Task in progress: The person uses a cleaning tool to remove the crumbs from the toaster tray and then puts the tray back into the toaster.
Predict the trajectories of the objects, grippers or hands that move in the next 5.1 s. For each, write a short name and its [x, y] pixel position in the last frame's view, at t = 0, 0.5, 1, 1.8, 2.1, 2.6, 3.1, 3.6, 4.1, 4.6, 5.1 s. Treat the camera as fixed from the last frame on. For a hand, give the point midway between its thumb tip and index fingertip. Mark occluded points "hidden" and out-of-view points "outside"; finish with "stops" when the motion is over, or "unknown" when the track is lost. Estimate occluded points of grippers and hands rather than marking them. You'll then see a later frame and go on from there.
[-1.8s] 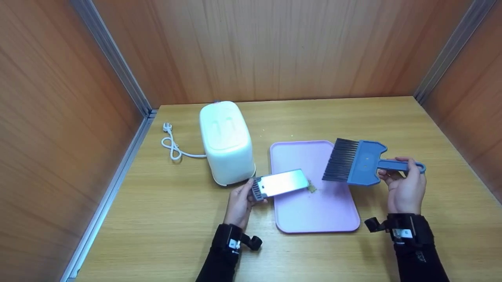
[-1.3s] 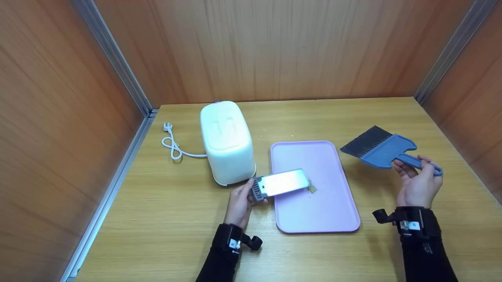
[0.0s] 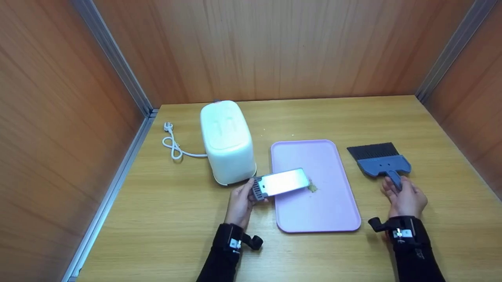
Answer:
metal toaster crumb tray: [281, 183] [281, 183] [281, 183] [281, 183] [281, 184] [285, 183] [289, 174] [282, 171] [284, 172] [286, 171] [293, 171]
left hand: [253, 180] [253, 179] [253, 179] [253, 179] [253, 179] [257, 180] [261, 178] [266, 182] [273, 188] [270, 187] [220, 182]
right hand: [397, 176] [390, 182] [389, 186] [387, 189] [388, 187] [371, 181] [302, 196] [283, 191] [287, 191] [290, 189] [299, 187]

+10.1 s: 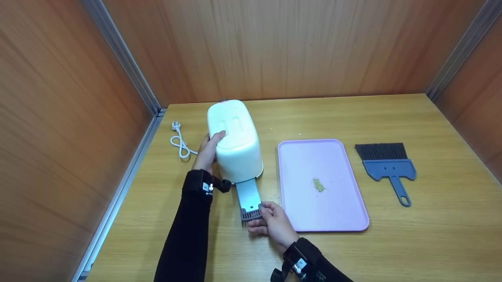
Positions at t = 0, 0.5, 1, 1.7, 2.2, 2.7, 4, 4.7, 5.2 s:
metal toaster crumb tray: [248, 197] [247, 194] [247, 191] [246, 188] stops
right hand: [255, 207] [255, 198] [252, 190] [250, 184] stops

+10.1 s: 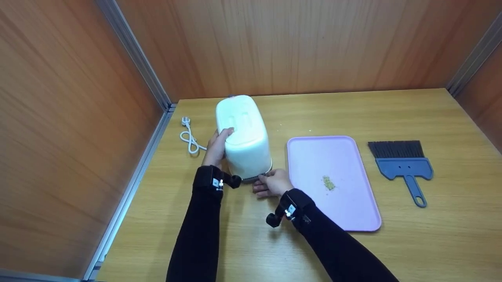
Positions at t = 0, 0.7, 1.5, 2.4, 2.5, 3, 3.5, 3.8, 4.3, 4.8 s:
right hand: [255, 178] [262, 162] [260, 174] [260, 172] stops

